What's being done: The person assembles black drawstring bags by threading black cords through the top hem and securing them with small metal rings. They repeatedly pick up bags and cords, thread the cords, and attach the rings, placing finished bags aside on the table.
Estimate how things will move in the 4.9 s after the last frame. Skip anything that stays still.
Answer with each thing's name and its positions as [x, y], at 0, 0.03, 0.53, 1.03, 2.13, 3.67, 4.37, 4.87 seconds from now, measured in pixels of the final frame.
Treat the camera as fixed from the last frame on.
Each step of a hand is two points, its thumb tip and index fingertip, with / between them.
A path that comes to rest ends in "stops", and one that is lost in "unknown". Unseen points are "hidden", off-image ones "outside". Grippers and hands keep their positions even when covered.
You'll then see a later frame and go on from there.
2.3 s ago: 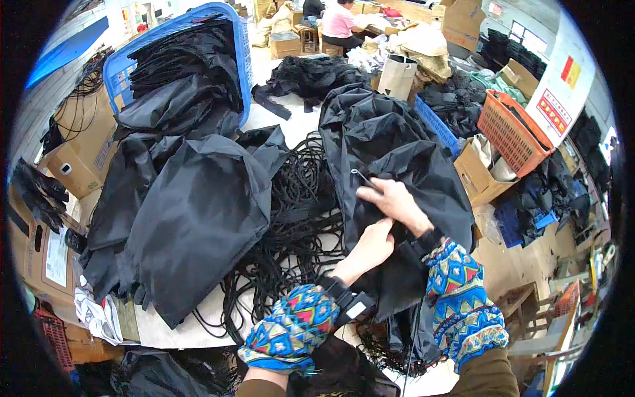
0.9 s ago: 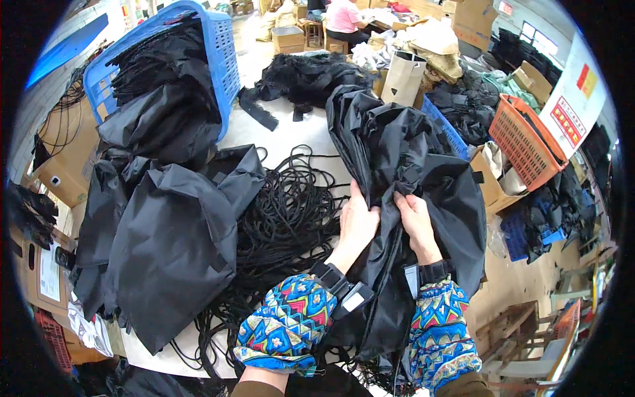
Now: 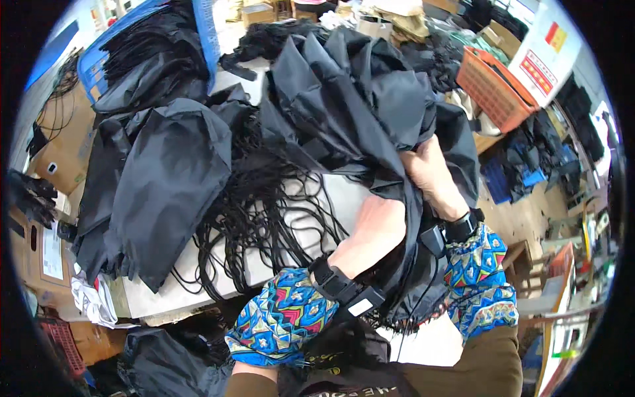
stack of black drawstring bags: [382, 159] [382, 195] [546, 285] [490, 271] [351, 325] stops
long metal threading needle: hidden hidden hidden hidden [399, 252] hidden [308, 260] [286, 294]
bundle of black cords: [253, 198] [253, 198] [253, 198] [253, 198] [253, 198] [278, 176] [244, 206] [244, 206]
black cord: hidden hidden hidden hidden hidden hidden [274, 282] [253, 337]
left hand: [390, 206]/[389, 195] [393, 212]/[393, 202] [460, 363]/[473, 329] [387, 345]/[388, 331] [320, 292]/[321, 284] [229, 275]/[217, 249] [286, 295]/[278, 287] [238, 357]/[242, 351]
right hand: [385, 148]/[383, 118] [394, 150]/[394, 115] [579, 276]/[587, 257] [476, 263]/[479, 255] [396, 256]/[396, 258] [266, 116]/[267, 107] [307, 265]/[308, 256] [288, 300]/[285, 293]

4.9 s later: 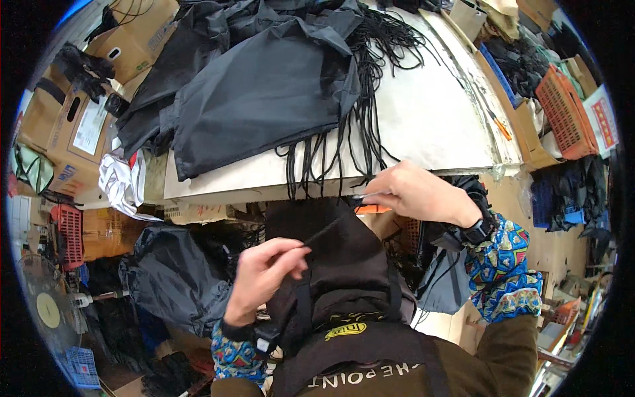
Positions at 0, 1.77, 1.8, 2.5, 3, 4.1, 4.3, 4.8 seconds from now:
long metal threading needle: [375, 195] [333, 258] [333, 259] [333, 269] [358, 217] [360, 177] [329, 167] [373, 205]
black nylon bag: [266, 97] [266, 97] [266, 97] [266, 97] [266, 97] [377, 117] [362, 129] [348, 114]
black cord: [322, 230] [301, 229] [301, 229] [295, 247] [327, 206] hidden hidden hidden
left hand: [294, 250]/[299, 246] [294, 262]/[296, 247] [293, 263]/[294, 246] [279, 251]/[286, 247] [315, 207]/[313, 204] [312, 199]/[309, 197] [316, 209]/[315, 211] [325, 181]/[331, 180]
right hand: [376, 200]/[373, 194] [337, 266]/[330, 258] [337, 266]/[330, 258] [344, 278]/[333, 271] [354, 222]/[358, 230] [359, 181]/[353, 178] [331, 165]/[325, 162] [356, 208]/[366, 191]

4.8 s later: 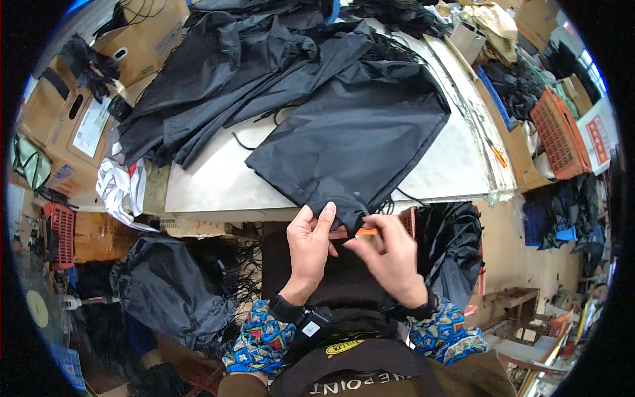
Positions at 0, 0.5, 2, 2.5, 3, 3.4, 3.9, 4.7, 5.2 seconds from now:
long metal threading needle: [377, 230] [372, 232] [355, 192] [333, 125] [355, 90] [513, 220] [445, 231] [399, 232] [401, 242]
black nylon bag: [352, 139] [356, 136] [352, 116] [380, 113] [367, 71] [379, 119] [385, 122] [389, 119] [398, 129]
black cord: hidden [409, 195] hidden hidden hidden [467, 211] [396, 206] [392, 207] [403, 209]
left hand: [331, 206]/[336, 205] [331, 216]/[345, 217] [324, 161]/[328, 187] [380, 184]/[368, 194] [349, 167]/[346, 152] [314, 179]/[315, 172] [329, 202]/[324, 203] [380, 193]/[377, 194] [379, 201]/[384, 203]
right hand: [361, 233]/[371, 217] [370, 237]/[372, 226] [376, 202]/[374, 197] [383, 203]/[387, 213] [407, 173]/[404, 155] [564, 217]/[555, 204] [440, 229]/[429, 232] [390, 230]/[387, 228] [393, 240]/[387, 236]

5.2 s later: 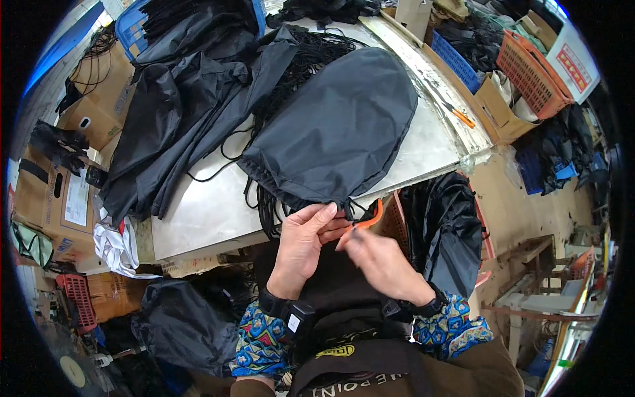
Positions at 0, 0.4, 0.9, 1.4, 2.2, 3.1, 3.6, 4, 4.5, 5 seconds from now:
long metal threading needle: [362, 242] [363, 228] [359, 226] [370, 232] [288, 165] hidden hidden hidden [504, 196] [360, 196]
black nylon bag: [332, 129] [333, 131] [333, 132] [324, 133] [353, 134] [374, 172] [384, 205] [287, 147] [175, 142] [271, 148]
black cord: [355, 208] [356, 208] [360, 208] [362, 217] hidden [397, 69] [462, 148] [416, 112] [145, 253] [161, 268]
left hand: [330, 206]/[337, 206] [333, 208]/[340, 209] [341, 215]/[345, 211] [331, 209]/[332, 219] [350, 216]/[348, 232] [301, 207]/[296, 206] [351, 185]/[336, 188] [143, 175]/[152, 170] [195, 233]/[201, 224] [294, 223]/[300, 224]
right hand: [350, 243]/[348, 238] [351, 228]/[357, 234] [345, 229]/[353, 232] [368, 237]/[373, 236] [365, 221]/[374, 230] [534, 0]/outside unknown

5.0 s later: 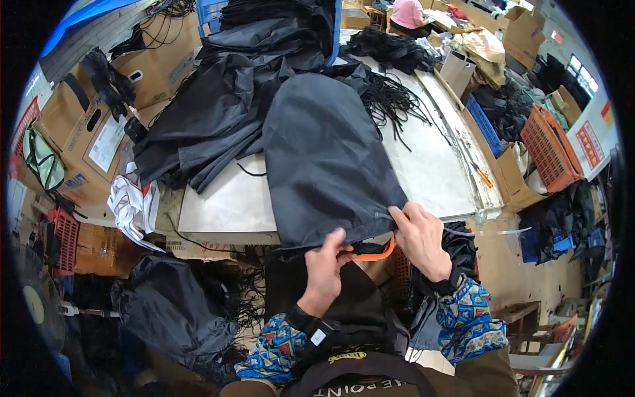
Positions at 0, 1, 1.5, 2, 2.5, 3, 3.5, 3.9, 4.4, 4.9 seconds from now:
long metal threading needle: [397, 220] [408, 233] [426, 232] [382, 265] [369, 275] [367, 283] [357, 322] [395, 324] [438, 280] [388, 240]
black nylon bag: [327, 164] [335, 129] [335, 129] [335, 129] [335, 129] [335, 129] [335, 129] [335, 129] [338, 122] [329, 142]
black cord: [193, 240] [258, 191] [258, 191] [258, 191] [258, 191] [258, 191] [258, 191] [258, 191] [258, 191] [236, 192]
black cord: hidden [370, 222] [371, 218] [340, 241] [350, 244] [354, 247] [335, 279] [375, 255] [401, 233] [375, 209]
left hand: [336, 231]/[339, 234] [363, 242]/[369, 232] [385, 253]/[389, 247] [336, 259]/[345, 259] [337, 267]/[345, 263] [344, 275]/[347, 269] [328, 251]/[330, 253] [372, 225]/[377, 227] [355, 187]/[353, 192] [330, 215]/[328, 223]
right hand: [402, 226]/[396, 209] [381, 237]/[381, 236] [429, 234]/[424, 234] [382, 266]/[373, 263] [371, 275]/[360, 276] [367, 281]/[358, 284] [365, 324]/[359, 320] [394, 320]/[383, 317] [440, 277]/[432, 279] [383, 242]/[381, 242]

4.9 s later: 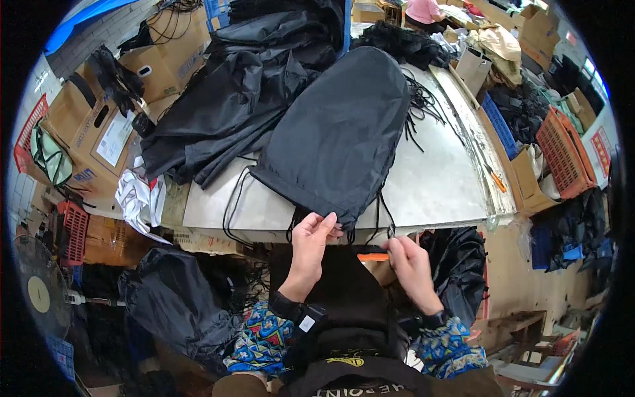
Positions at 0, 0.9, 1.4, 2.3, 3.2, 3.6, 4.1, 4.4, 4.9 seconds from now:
long metal threading needle: [394, 243] [378, 253] [380, 258] [398, 248] [293, 177] [301, 105] [515, 231] [552, 280] [383, 202]
black nylon bag: [335, 139] [336, 143] [332, 146] [332, 142] [322, 139] [341, 111] [417, 171] [357, 162] [358, 174]
black cord: [238, 189] [239, 201] [240, 201] [228, 204] [241, 197] [268, 164] hidden hidden hidden
black cord: [382, 210] [381, 213] [381, 212] hidden [381, 199] [413, 212] [459, 230] [454, 269] [390, 242]
left hand: [334, 214]/[332, 223] [332, 217]/[336, 228] [332, 220]/[333, 234] [345, 225]/[343, 234] [344, 207]/[351, 213] [371, 209]/[367, 205] [355, 228]/[352, 228] [282, 215]/[279, 216] [349, 306]/[345, 301]
right hand: [388, 245]/[386, 245] [367, 250]/[371, 249] [361, 254]/[368, 258] [385, 249]/[380, 233] [371, 233]/[374, 229] [410, 193]/[417, 172] [524, 234]/[513, 228] [561, 273]/[561, 269] [379, 200]/[374, 205]

